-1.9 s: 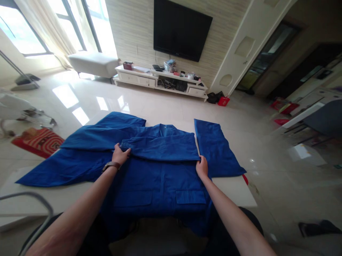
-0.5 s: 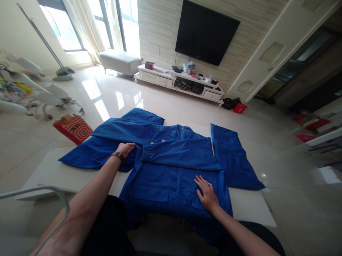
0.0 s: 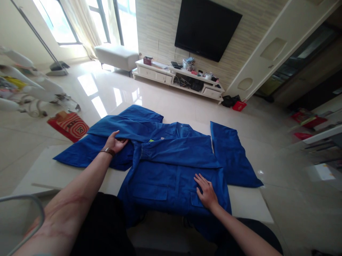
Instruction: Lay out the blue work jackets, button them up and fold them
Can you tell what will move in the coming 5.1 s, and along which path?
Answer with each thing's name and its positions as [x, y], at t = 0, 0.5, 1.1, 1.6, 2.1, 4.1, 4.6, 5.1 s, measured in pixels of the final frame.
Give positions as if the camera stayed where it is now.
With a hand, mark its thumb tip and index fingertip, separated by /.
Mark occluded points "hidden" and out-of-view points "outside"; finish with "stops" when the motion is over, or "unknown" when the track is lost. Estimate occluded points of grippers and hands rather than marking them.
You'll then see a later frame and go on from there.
blue work jacket: [174, 168] [174, 168] [174, 170] [172, 170] [171, 172] [175, 170] [178, 186] [180, 216]
left hand: [122, 132]/[122, 132] [155, 135]/[155, 132] [145, 150]/[148, 143] [139, 145]/[145, 141] [136, 146]/[143, 145] [135, 210]/[126, 213] [112, 202]/[119, 206] [111, 251]/[106, 222]
right hand: [198, 188]/[193, 178] [199, 188]/[193, 178] [199, 187]/[195, 179] [186, 157]/[186, 156] [161, 128]/[159, 127] [212, 225]/[219, 227] [225, 216]/[219, 214] outside/[246, 241]

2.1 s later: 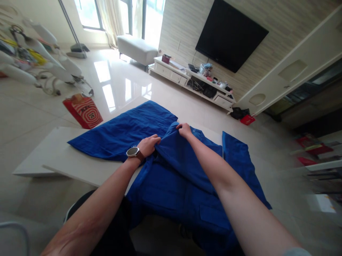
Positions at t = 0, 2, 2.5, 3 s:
blue work jacket: [183, 178] [186, 176] [193, 196] [198, 232]
left hand: [152, 145]/[159, 145] [143, 213]/[134, 215] [128, 202]/[133, 208] outside/[120, 224]
right hand: [177, 130]/[175, 128] [217, 242]/[223, 246] [235, 237]/[226, 233] outside

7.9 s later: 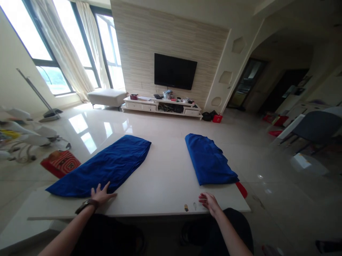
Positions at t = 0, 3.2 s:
blue work jacket with yellow stripe: [106, 168] [161, 117]
left hand: [119, 188]/[111, 180] [75, 84]/[79, 85]
right hand: [203, 192]/[202, 195] [211, 82]/[217, 86]

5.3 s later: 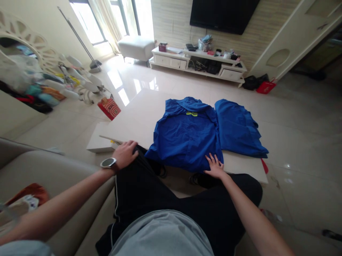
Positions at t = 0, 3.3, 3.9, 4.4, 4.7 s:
blue work jacket with yellow stripe: [186, 135] [179, 132] stops
left hand: [137, 151]/[137, 145] [148, 181]/[148, 172] [165, 161]/[173, 151] unknown

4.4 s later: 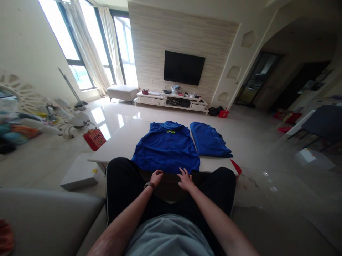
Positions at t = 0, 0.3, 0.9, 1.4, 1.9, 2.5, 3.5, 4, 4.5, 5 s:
blue work jacket with yellow stripe: [167, 148] [167, 148] [169, 149] [170, 149] [170, 152] [170, 154] [170, 153] [170, 152] [172, 154] [170, 149]
right hand: [180, 184]/[176, 176] [179, 184]/[173, 175] [171, 175]/[170, 171] [174, 172]/[173, 174] [173, 176]/[172, 176] [174, 176]/[172, 177] [173, 179]/[171, 178] [173, 179]/[170, 179] [176, 174]/[172, 175] [173, 167]/[171, 167]

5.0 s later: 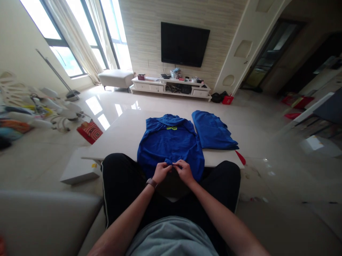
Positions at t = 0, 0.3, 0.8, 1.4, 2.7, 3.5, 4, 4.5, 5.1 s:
left hand: [172, 166]/[171, 171] [173, 159]/[170, 165] [168, 169]/[166, 173] [172, 157]/[173, 155] [172, 159]/[177, 159] [175, 156]/[170, 151] [169, 144]/[170, 143] [171, 146]/[173, 146] [172, 143]/[175, 143]
right hand: [174, 165]/[172, 165] [175, 155]/[175, 158] [195, 144]/[195, 147] [181, 152]/[181, 155] [176, 152]/[174, 154] [183, 142]/[185, 144] [173, 142]/[173, 141] [174, 146]/[173, 148] [176, 142]/[174, 143]

